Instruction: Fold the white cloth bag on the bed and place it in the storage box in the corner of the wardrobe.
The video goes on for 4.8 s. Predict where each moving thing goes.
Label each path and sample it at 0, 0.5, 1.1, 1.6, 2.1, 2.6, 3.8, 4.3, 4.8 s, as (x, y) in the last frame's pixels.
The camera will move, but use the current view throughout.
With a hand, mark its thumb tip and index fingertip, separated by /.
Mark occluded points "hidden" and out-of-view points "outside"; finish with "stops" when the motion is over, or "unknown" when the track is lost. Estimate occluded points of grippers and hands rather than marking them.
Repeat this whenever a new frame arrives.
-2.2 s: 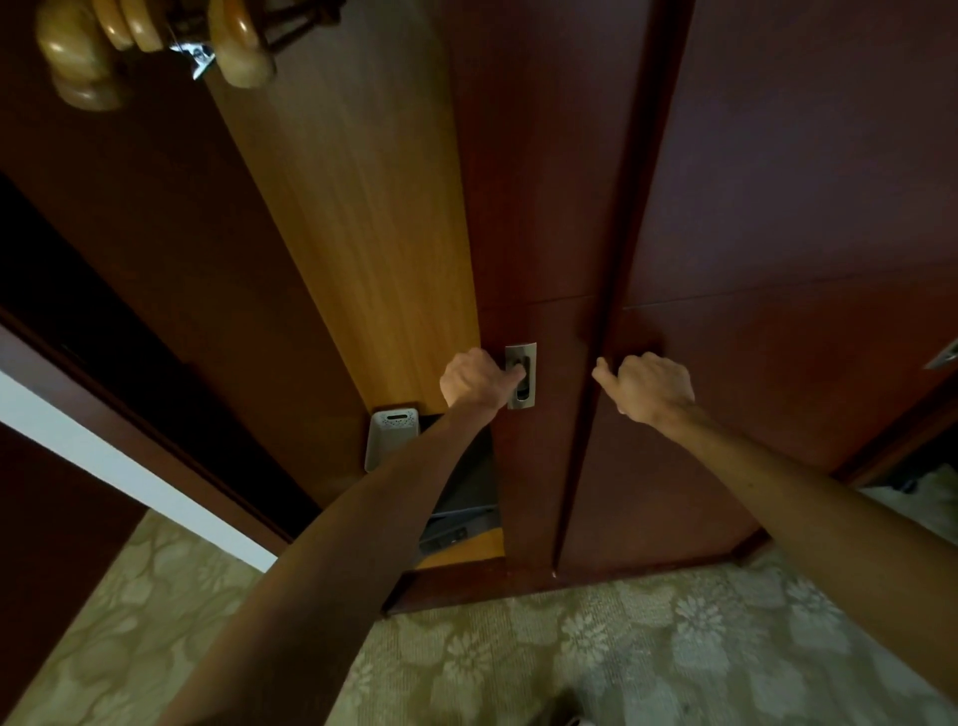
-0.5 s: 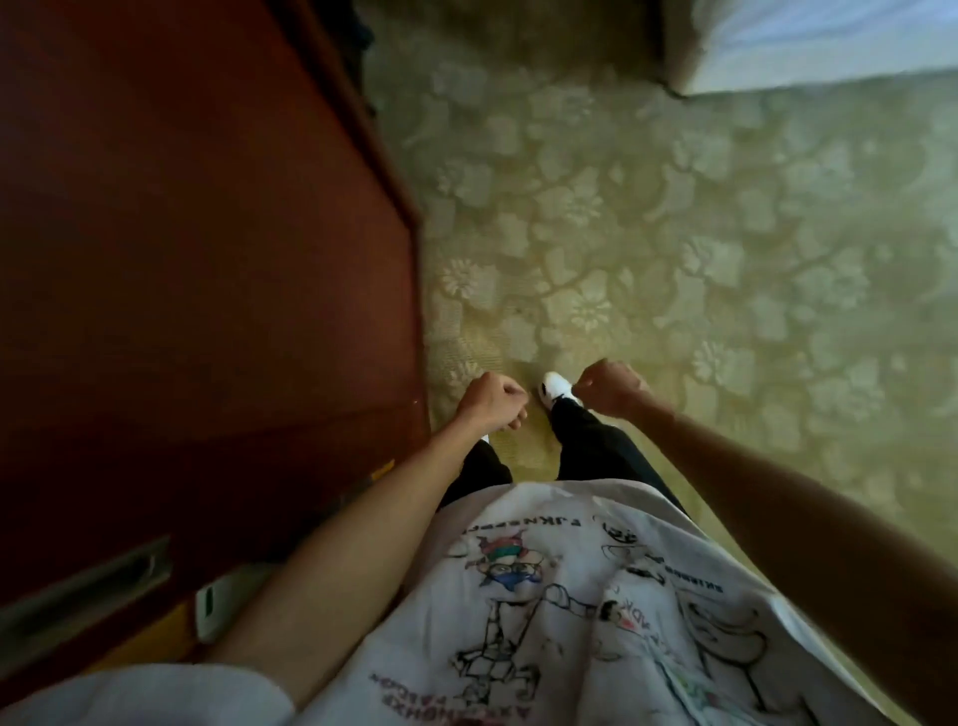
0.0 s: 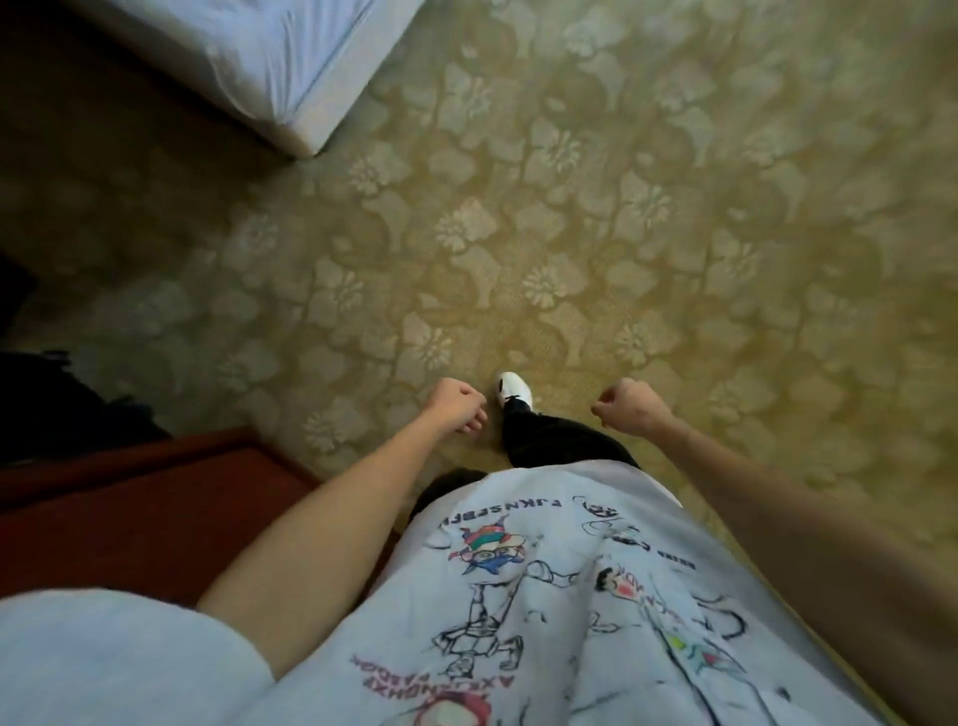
left hand: (478, 400)/(484, 412) (411, 302)/(419, 309) (377, 48)/(381, 54) outside outside outside outside outside outside
right hand: (596, 408)/(602, 423) (534, 252)/(544, 268) outside outside outside outside outside outside outside

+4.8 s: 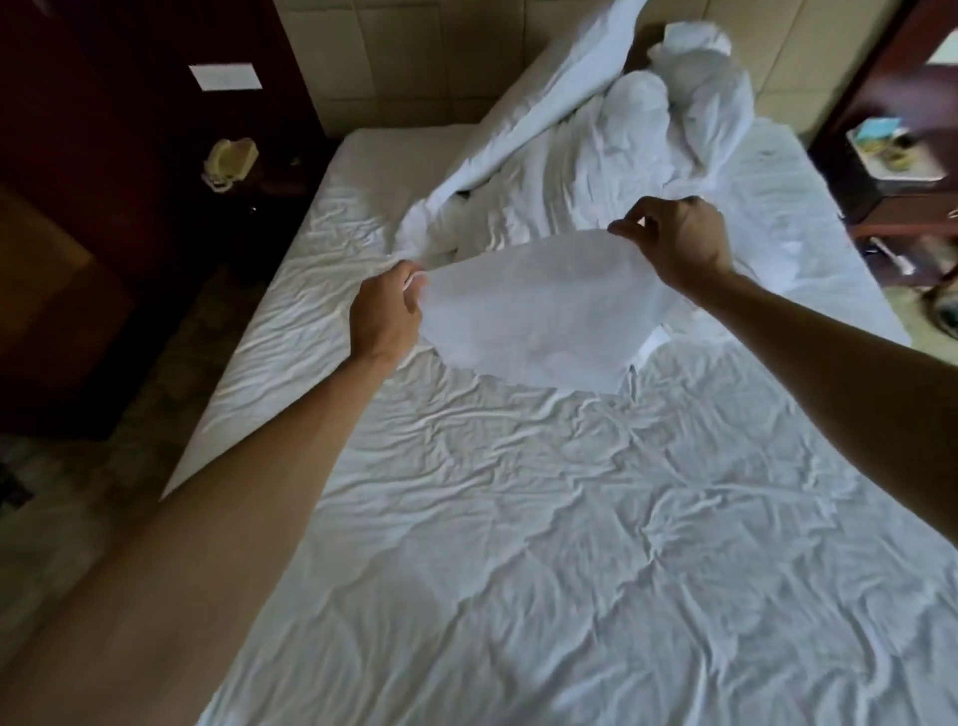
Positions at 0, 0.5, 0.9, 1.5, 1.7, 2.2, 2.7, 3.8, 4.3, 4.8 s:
white mesh bag with pink zipper: (539, 311) (525, 474) (525, 505) (528, 483) (532, 473) (529, 471) (530, 463) (568, 474) stops
left hand: (414, 277)/(421, 279) (438, 529)/(448, 524) (448, 586)/(452, 587) (449, 487)/(447, 483) (453, 444)/(448, 445) (453, 428)/(449, 424) (457, 442)/(445, 457) (597, 424)/(587, 434) (537, 420)/(526, 424) (531, 468)/(536, 459)
right hand: (610, 223)/(631, 226) (592, 503)/(605, 508) (583, 584)/(596, 590) (598, 490)/(608, 490) (592, 433)/(601, 437) (570, 422)/(579, 428) (449, 537)/(456, 494) (608, 481)/(611, 490) (577, 425)/(594, 420) (603, 472)/(599, 462)

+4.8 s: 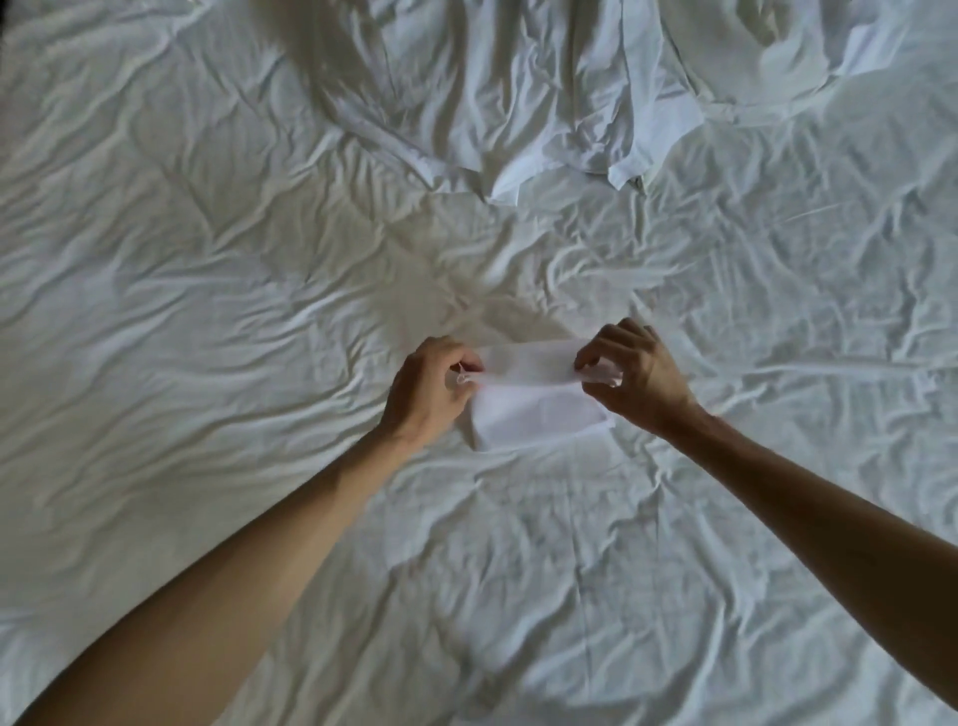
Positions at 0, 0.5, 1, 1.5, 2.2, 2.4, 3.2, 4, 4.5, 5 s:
white mesh bag with pink zipper: (534, 392) (536, 410) (536, 408) (443, 481) hidden hidden hidden hidden hidden outside
left hand: (471, 387)/(477, 374) (504, 443)/(489, 458) (503, 411)/(480, 431) (370, 489)/(345, 541) unknown
right hand: (589, 381)/(583, 367) (569, 429)/(587, 426) (567, 399)/(591, 408) (501, 443)/(534, 463) unknown

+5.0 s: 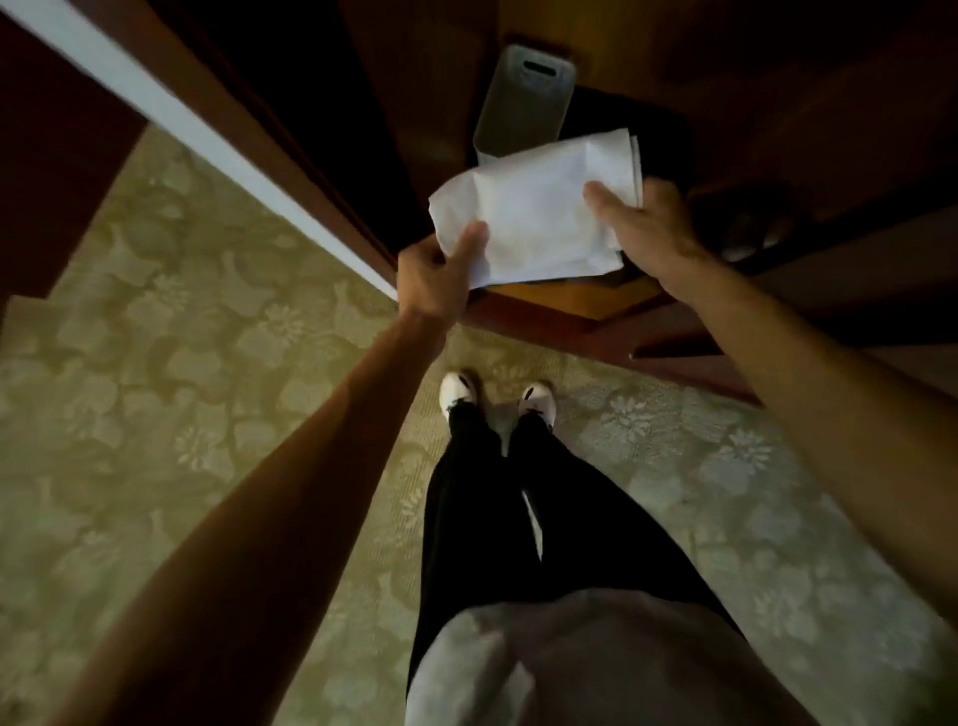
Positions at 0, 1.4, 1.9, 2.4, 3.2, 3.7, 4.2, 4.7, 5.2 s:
white mesh bag with pink zipper: (534, 211) hidden hidden (527, 112) stops
dark red wooden sliding wardrobe door: (861, 266) (861, 266) (861, 266) (861, 266) (861, 266) (861, 266) outside outside outside

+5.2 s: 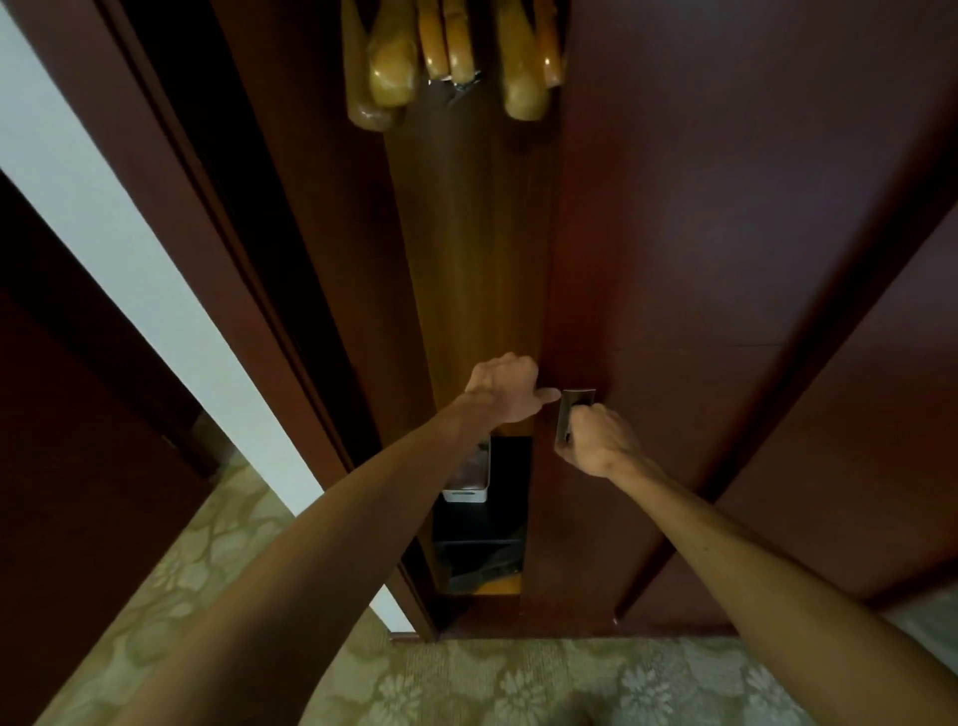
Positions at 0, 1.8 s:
dark red wooden sliding wardrobe door: (666, 329) (583, 335)
left hand: (555, 388)/(520, 398) (388, 406)/(379, 398)
right hand: (556, 446)/(571, 441) (400, 438)/(407, 432)

